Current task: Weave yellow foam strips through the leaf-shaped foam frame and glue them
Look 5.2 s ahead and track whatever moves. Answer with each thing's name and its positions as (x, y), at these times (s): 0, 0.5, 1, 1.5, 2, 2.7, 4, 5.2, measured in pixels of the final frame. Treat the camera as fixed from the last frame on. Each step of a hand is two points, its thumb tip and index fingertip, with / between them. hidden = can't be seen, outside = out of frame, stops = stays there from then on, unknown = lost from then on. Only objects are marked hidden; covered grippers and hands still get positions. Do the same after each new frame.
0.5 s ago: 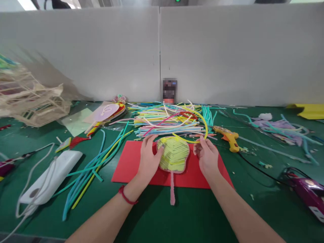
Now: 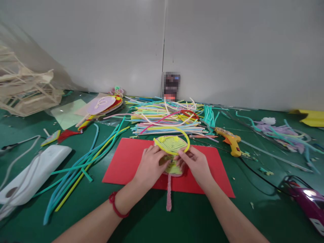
yellow fuzzy strip: (187, 146) (185, 157) (191, 155) (195, 157) (200, 157) (192, 146) (191, 139) (192, 155)
left hand: (169, 159)/(171, 155) (167, 159)/(169, 155) (158, 145)/(163, 151) (156, 144)/(158, 159) (173, 162)/(178, 155) (154, 139)/(159, 141) (162, 146)/(168, 148) (162, 146)/(163, 140)
right hand: (179, 152)/(179, 153) (178, 152)/(177, 156) (184, 147)/(183, 153) (187, 148)/(186, 155) (187, 148)/(185, 153) (216, 137)/(205, 148) (206, 137)/(198, 134) (193, 144)/(187, 142)

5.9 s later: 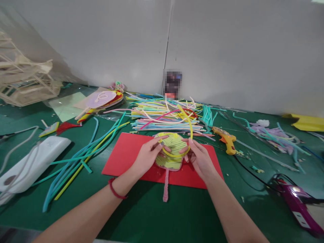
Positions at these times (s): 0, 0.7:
yellow fuzzy strip: (188, 150) (198, 150)
left hand: (165, 143)/(169, 137) (168, 147)/(167, 143)
right hand: (190, 140)/(182, 140) (176, 151)/(175, 149)

